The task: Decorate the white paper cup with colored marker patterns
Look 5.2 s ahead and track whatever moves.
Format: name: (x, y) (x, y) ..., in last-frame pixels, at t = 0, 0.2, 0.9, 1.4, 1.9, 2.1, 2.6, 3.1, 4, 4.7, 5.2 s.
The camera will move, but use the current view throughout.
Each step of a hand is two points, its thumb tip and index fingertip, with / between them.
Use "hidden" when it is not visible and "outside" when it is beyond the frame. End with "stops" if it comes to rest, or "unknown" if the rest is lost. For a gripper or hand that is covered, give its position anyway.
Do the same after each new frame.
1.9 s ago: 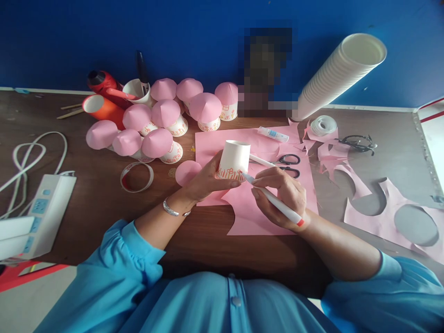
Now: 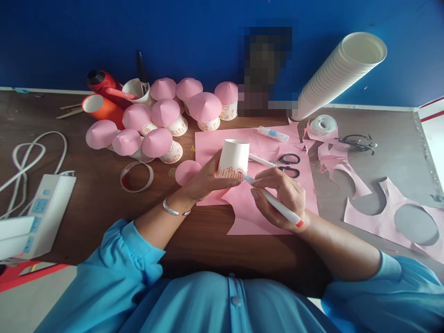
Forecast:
left hand: (242, 183)/(239, 154) (241, 182)/(239, 154) (240, 173)/(243, 152) (239, 179)/(246, 155) (241, 181)/(240, 157) stops

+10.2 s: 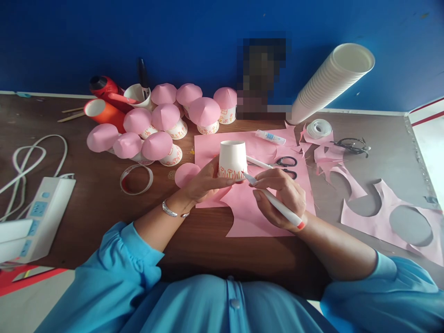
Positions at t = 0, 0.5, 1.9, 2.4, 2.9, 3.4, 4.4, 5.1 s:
left hand: (240, 181)/(240, 161) (239, 181)/(242, 164) (239, 183)/(242, 166) (239, 182)/(242, 164) (239, 181)/(242, 165) (239, 181)/(242, 165) (239, 181)/(241, 164) (240, 189)/(244, 170)
right hand: (257, 189)/(254, 188) (255, 189)/(251, 190) (255, 189)/(251, 188) (255, 188)/(251, 189) (256, 188)/(251, 187) (254, 190)/(250, 188) (255, 191)/(251, 191) (251, 196)/(249, 196)

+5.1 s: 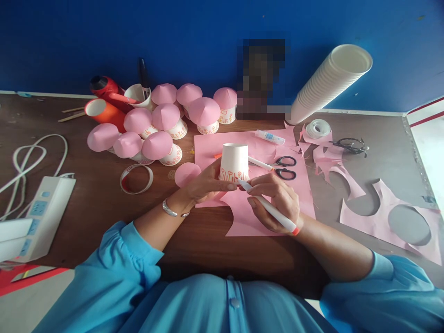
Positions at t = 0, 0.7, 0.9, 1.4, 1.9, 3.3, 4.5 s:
left hand: (240, 188)/(243, 170) (244, 199)/(248, 165) (244, 192)/(248, 170) (239, 183)/(243, 170) stops

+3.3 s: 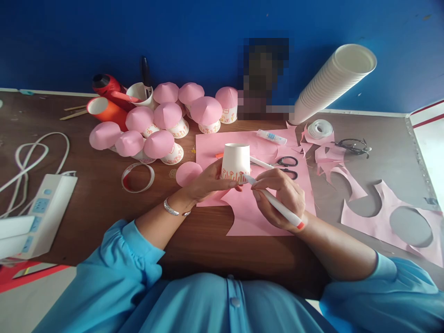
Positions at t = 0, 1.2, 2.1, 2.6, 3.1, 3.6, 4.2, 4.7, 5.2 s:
white marker with red end: (274, 201) (274, 201) (283, 192) (268, 173) (280, 179) (275, 199) stops
left hand: (241, 184)/(245, 172) (242, 183)/(245, 172) (242, 183)/(245, 164) (237, 187)/(247, 169) (240, 185)/(243, 160) (240, 181)/(243, 161) stops
right hand: (256, 188)/(253, 189) (257, 189)/(252, 188) (266, 192)/(260, 181) (237, 190)/(252, 162) (252, 189)/(266, 161) (258, 193)/(255, 186) stops

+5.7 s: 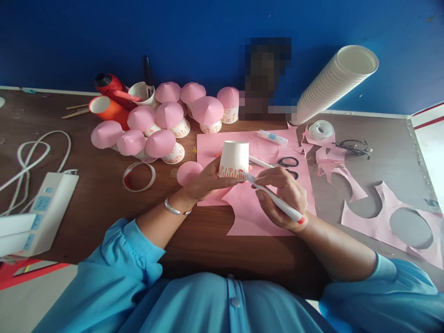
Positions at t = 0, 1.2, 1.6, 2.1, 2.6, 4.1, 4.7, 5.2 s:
left hand: (241, 182)/(241, 163) (239, 180)/(242, 160) (239, 180)/(240, 160) (239, 176)/(246, 159) (243, 184)/(248, 169) (245, 185)/(243, 165) stops
right hand: (258, 190)/(255, 185) (258, 191)/(253, 185) (258, 191)/(254, 187) (261, 194)/(260, 175) (256, 200)/(255, 184) (254, 193)/(252, 190) stops

